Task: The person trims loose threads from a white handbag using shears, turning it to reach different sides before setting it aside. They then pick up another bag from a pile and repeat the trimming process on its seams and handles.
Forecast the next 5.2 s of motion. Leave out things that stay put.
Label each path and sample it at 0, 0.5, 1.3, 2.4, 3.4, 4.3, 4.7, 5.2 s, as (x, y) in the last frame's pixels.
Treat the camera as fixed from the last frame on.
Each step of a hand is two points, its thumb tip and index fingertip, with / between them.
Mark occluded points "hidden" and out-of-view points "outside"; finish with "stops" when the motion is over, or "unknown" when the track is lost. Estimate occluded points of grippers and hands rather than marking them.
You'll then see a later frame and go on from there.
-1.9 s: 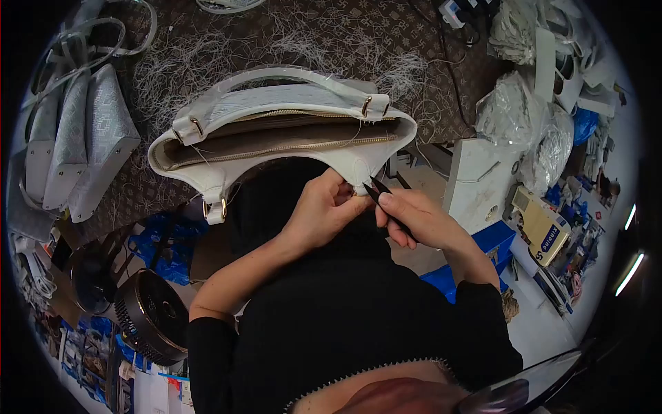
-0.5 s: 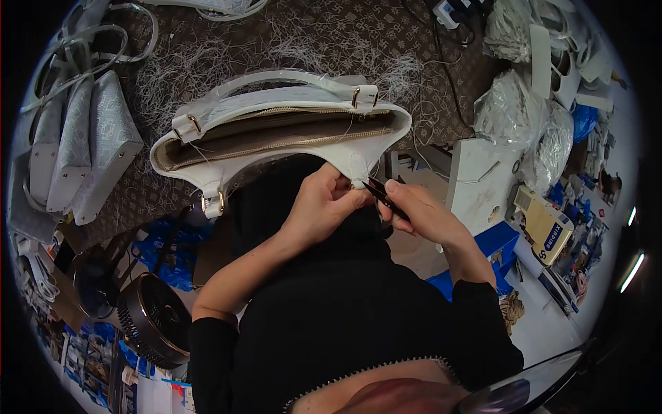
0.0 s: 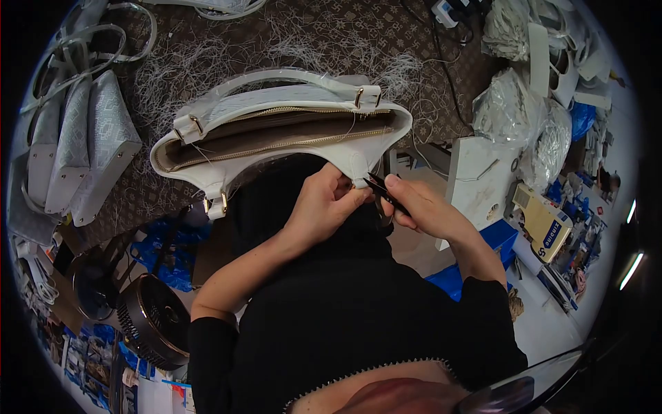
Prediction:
white patterned handbag: (281, 131) (281, 131) (296, 126) (311, 114) (323, 103) (314, 142) (299, 149) (296, 146)
black thread shears: (384, 191) (376, 185) (384, 147) (449, 142) (394, 124) (419, 167) (397, 174) (396, 161)
left hand: (365, 192)/(366, 170) (363, 188)/(362, 172) (367, 180)/(363, 166) (359, 155)/(389, 132) (362, 47)/(365, 66) (352, 202)/(371, 211) stops
right hand: (390, 172)/(391, 214) (381, 170)/(386, 210) (370, 156)/(362, 160) (438, 138)/(416, 153) (364, 124)/(374, 121) (398, 163)/(386, 156) (377, 189)/(367, 178) (372, 179)/(370, 174)

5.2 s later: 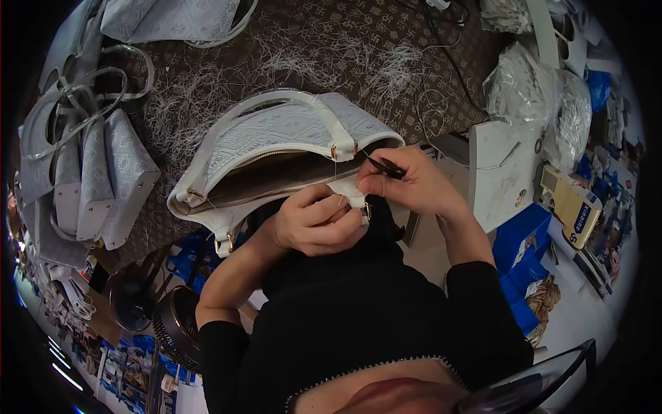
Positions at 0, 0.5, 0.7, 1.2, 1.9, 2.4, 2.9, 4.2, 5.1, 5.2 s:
white patterned handbag: (284, 166) (273, 138) (318, 118) (334, 112) (252, 124) (256, 117) (250, 123) (245, 122) stops
black thread shears: (386, 167) (479, 120) (497, 125) (449, 123) (393, 85) (390, 82) (391, 73) stops
left hand: (344, 215)/(362, 223) (335, 152)/(355, 138) (321, 116)/(325, 94) (316, 101)/(322, 76) (169, 141)/(161, 107) (186, 120)/(175, 89) (148, 60)/(189, 61) (160, 119)/(165, 57) (158, 132)/(162, 61) (157, 137)/(164, 69)
right hand: (362, 189)/(361, 183) (456, 107)/(437, 108) (486, 109)/(464, 118) (424, 115)/(414, 92) (359, 89)/(360, 73) (360, 80)/(362, 66) (356, 72)/(360, 57) stops

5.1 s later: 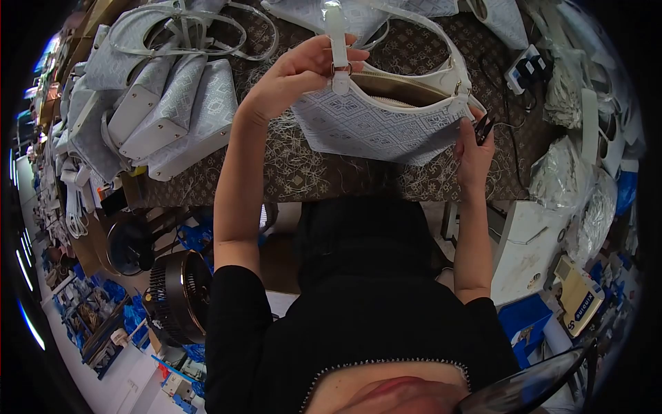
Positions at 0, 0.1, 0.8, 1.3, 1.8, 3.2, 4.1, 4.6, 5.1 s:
white patterned handbag: (381, 118) (381, 117) (396, 144) (369, 133) (379, 128) (379, 81) stops
white patterned handbag: hidden hidden hidden outside outside outside (364, 134) (380, 127) (379, 128)
black thread shears: (483, 129) (483, 130) (482, 188) (543, 167) outside hidden (501, 132) (504, 96) (473, 134)
left hand: (319, 85)/(355, 38) (318, 87)/(354, 44) (358, 169)/(365, 79) (323, 94)/(311, 77) (343, 112)/(324, 88) (242, 4)/outside (237, 92)/(244, 63) (288, 124)/(324, 95) (404, 154)/(380, 77)
right hand: (465, 118)/(465, 109) (465, 119)/(465, 110) (460, 181)/(462, 170) (538, 152)/(534, 142) outside (535, 63)/(536, 61) (472, 129)/(472, 119) (489, 84)/(454, 83) (435, 128)/(447, 116)

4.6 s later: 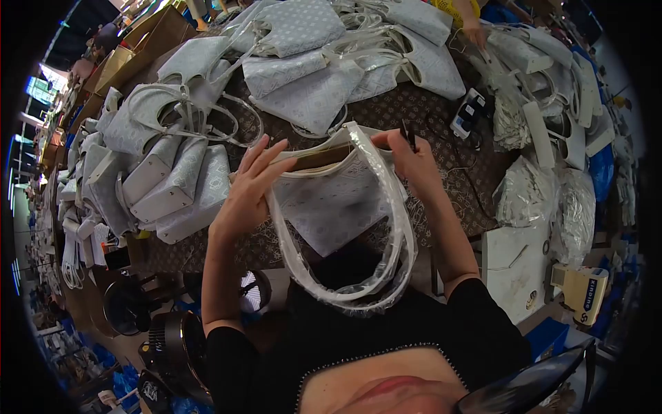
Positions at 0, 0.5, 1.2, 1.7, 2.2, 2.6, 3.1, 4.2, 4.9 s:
white patterned handbag: (329, 181) (330, 183) (328, 204) (332, 201) (331, 207) (322, 206) (304, 209) (301, 217) (296, 218)
black thread shears: (409, 138) (400, 173) (408, 223) (411, 231) (416, 238) (412, 226) (409, 217) (419, 227) (420, 225)
left hand: (271, 186)/(292, 164) (333, 185)/(314, 145) (380, 254)/(367, 232) (366, 258)/(365, 228) (370, 255)/(374, 239) (371, 249)/(376, 235) (366, 231)/(376, 232) (288, 276)/(295, 278) (288, 270)/(294, 275)
right hand: (392, 133)/(375, 141) (372, 177)/(378, 166) (387, 223)/(379, 212) (387, 232)/(380, 222) (391, 242)/(383, 233) (389, 232)/(383, 217) (387, 219)/(384, 211) (401, 229)/(397, 221) (401, 225)/(397, 218)

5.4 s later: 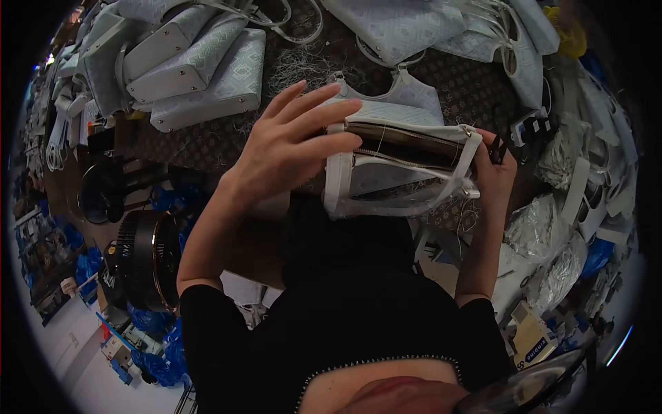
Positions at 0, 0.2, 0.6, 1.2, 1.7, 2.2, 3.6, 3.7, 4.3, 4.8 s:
white patterned handbag: (398, 150) (385, 137) (388, 124) (398, 157) (396, 159) (392, 159) (418, 154) (419, 147) (441, 162) (432, 161)
black thread shears: (498, 150) (497, 135) (515, 128) (451, 140) (382, 157) hidden (509, 166) (505, 155) (502, 168) (491, 159)
left hand: (332, 142)/(354, 133) (348, 74)/(355, 87) (337, 35)/(354, 49) (357, 91)/(366, 128) (357, 109)/(369, 141) (358, 108)/(371, 143) (357, 104)/(343, 119) (392, 101)/(371, 78) (484, 104)/(467, 128) (477, 107)/(463, 136)
right hand: (473, 138)/(470, 132) (474, 125)/(471, 116) (494, 109)/(492, 95) (433, 199)/(446, 184) (376, 165)/(385, 162) unknown

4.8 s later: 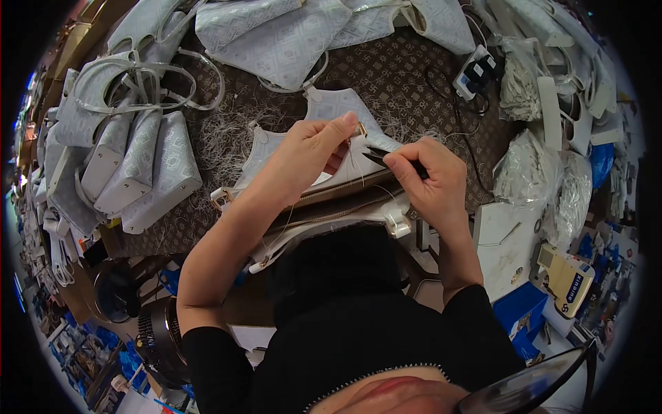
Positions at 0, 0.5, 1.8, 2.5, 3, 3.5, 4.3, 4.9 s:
white patterned handbag: (326, 197) (323, 199) (321, 203) (312, 189) (321, 183) (315, 180) (294, 196) (290, 197)
black thread shears: (397, 159) (377, 157) (372, 153) (420, 145) (453, 161) (416, 199) (424, 201) (319, 256)
left hand: (352, 111)/(357, 148) (351, 112)/(358, 149) (351, 112)/(356, 149) (371, 228)/(390, 237) (406, 223)/(409, 212) (402, 219)/(403, 207) (278, 266)/(289, 245) (290, 264)/(290, 240)

